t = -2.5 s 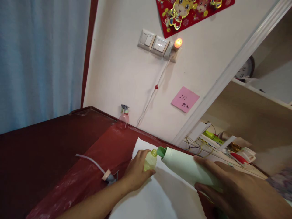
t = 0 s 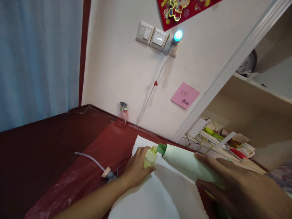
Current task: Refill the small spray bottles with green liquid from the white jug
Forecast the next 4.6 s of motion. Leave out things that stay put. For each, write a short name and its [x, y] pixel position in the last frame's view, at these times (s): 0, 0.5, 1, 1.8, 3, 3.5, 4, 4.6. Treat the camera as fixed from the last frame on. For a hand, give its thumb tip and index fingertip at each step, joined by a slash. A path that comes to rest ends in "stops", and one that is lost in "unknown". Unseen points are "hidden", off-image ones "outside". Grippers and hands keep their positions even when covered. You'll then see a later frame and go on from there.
right hand: [206, 177]/[197, 161] [207, 178]/[197, 163] [208, 179]/[197, 161] [207, 177]/[198, 160] [206, 178]/[199, 165] [207, 177]/[201, 166] [208, 178]/[204, 169] [209, 178]/[200, 164]

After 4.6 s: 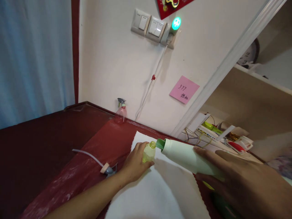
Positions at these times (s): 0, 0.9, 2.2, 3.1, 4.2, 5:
white detergent jug with green spout: [194, 161] [194, 160] [223, 169] [192, 155] [186, 155] [186, 155]
small yellow spray bottle: [149, 153] [149, 153] [147, 150] [148, 152] [156, 156] [146, 153]
gray spray head with peach collar: [107, 170] [107, 170] hidden hidden [153, 176] [174, 139]
left hand: [152, 161]/[150, 144] [152, 161]/[150, 144] [155, 154]/[148, 139] [156, 158]/[145, 134] [145, 185]/[155, 164] [149, 163]/[147, 145]
right hand: [206, 171]/[198, 158] [202, 173]/[193, 154] [230, 159]/[233, 146] [209, 161]/[213, 152] [169, 180]/[163, 164] [175, 137]/[171, 130]

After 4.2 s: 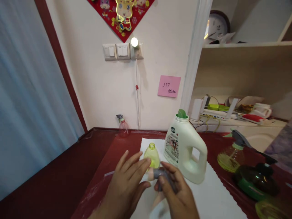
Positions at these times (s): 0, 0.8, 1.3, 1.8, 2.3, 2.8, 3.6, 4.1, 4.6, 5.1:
gray spray head with peach collar: [161, 176] [169, 136] [157, 141] [157, 142] [154, 142] [152, 140] [149, 140] [148, 140] stops
left hand: [147, 184]/[151, 164] [156, 164]/[151, 149] [156, 165]/[151, 149] [156, 166]/[152, 149] [154, 163]/[151, 149] [154, 160]/[151, 147] [157, 146]/[150, 144] [157, 145]/[152, 142] [156, 145]/[155, 141] [154, 144]/[155, 141]
right hand: [164, 174]/[161, 162] [162, 135]/[160, 130] [152, 142]/[148, 138] [152, 143]/[147, 140] [152, 142]/[147, 138] [153, 141]/[149, 138] [152, 141]/[149, 139] stops

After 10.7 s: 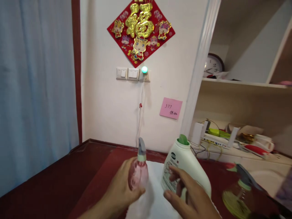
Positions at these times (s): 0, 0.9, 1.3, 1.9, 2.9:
white detergent jug with green spout: [185, 170] [185, 170] [185, 170] [185, 170] [185, 180]
small pink spray bottle: [138, 176] [148, 195] [153, 204] [157, 209] [157, 209]
gray spray head with green collar: [142, 150] [170, 162] [177, 161] [163, 166] [120, 143]
right hand: [166, 193]/[166, 169] [165, 172]/[171, 176] [170, 170]/[176, 175] [159, 176]/[162, 172] [198, 179]/[205, 167]

